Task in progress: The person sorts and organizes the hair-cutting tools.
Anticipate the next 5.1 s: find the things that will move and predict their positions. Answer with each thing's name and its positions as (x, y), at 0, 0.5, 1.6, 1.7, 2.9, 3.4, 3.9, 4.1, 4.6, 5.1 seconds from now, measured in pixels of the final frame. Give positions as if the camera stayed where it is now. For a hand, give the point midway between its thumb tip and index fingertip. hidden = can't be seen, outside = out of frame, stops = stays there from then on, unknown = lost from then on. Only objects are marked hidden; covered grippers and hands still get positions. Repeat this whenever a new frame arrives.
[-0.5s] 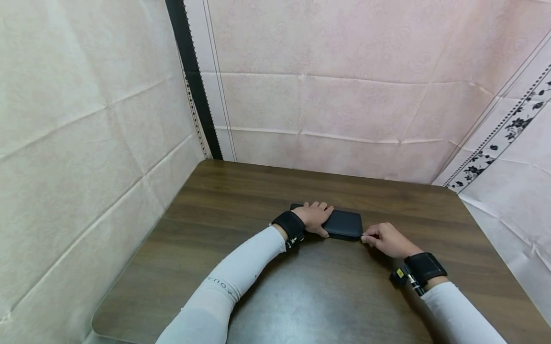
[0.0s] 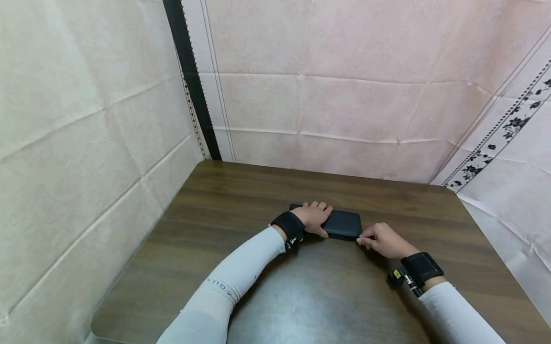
left hand: (330, 222) (330, 222) (330, 229) (332, 235) (332, 245) (331, 245) unknown
right hand: (358, 244) (356, 244) (347, 214) (345, 211) (340, 211) stops

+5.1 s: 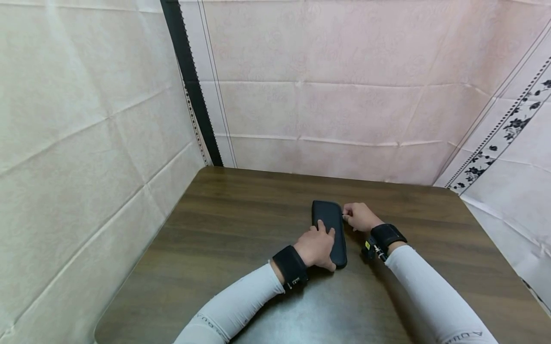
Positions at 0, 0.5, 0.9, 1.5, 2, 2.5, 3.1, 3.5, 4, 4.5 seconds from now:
right hand: (343, 219) (342, 220) (343, 221) (343, 223) (344, 225) (344, 225) (344, 228) (344, 229) (349, 237) (350, 239)

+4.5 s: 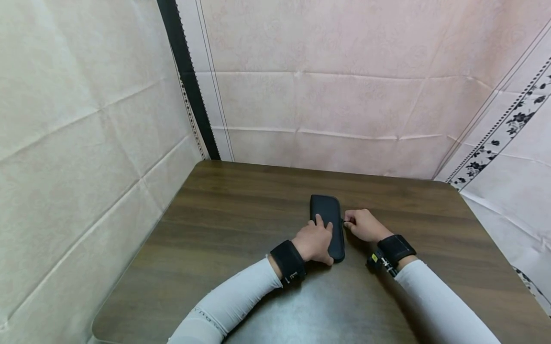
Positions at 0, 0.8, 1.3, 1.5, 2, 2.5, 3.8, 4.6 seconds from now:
right hand: (344, 225) (342, 226) (342, 228) (341, 229) (342, 229) (342, 231) (343, 238) (343, 240)

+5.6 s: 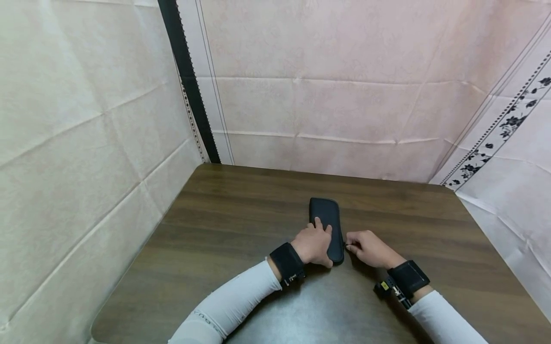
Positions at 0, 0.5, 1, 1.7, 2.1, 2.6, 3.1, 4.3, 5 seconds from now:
left hand: (331, 245) (331, 245) (331, 245) (331, 245) (331, 245) (328, 246) (328, 238) (328, 231) (327, 230)
right hand: (347, 248) (347, 253) (347, 255) (347, 259) (347, 262) (348, 262) (348, 262) (350, 226) (344, 219)

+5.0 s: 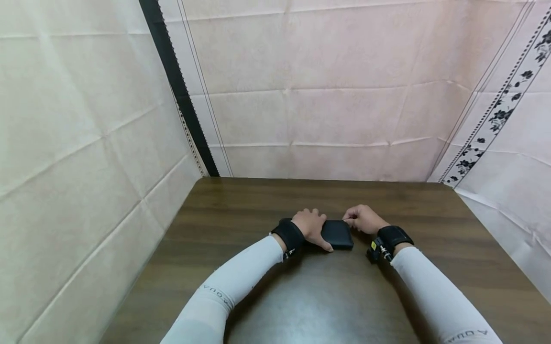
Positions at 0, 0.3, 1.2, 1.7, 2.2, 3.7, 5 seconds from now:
right hand: (342, 223) (343, 223) (344, 223) (344, 223) (345, 223) (349, 230) (351, 234)

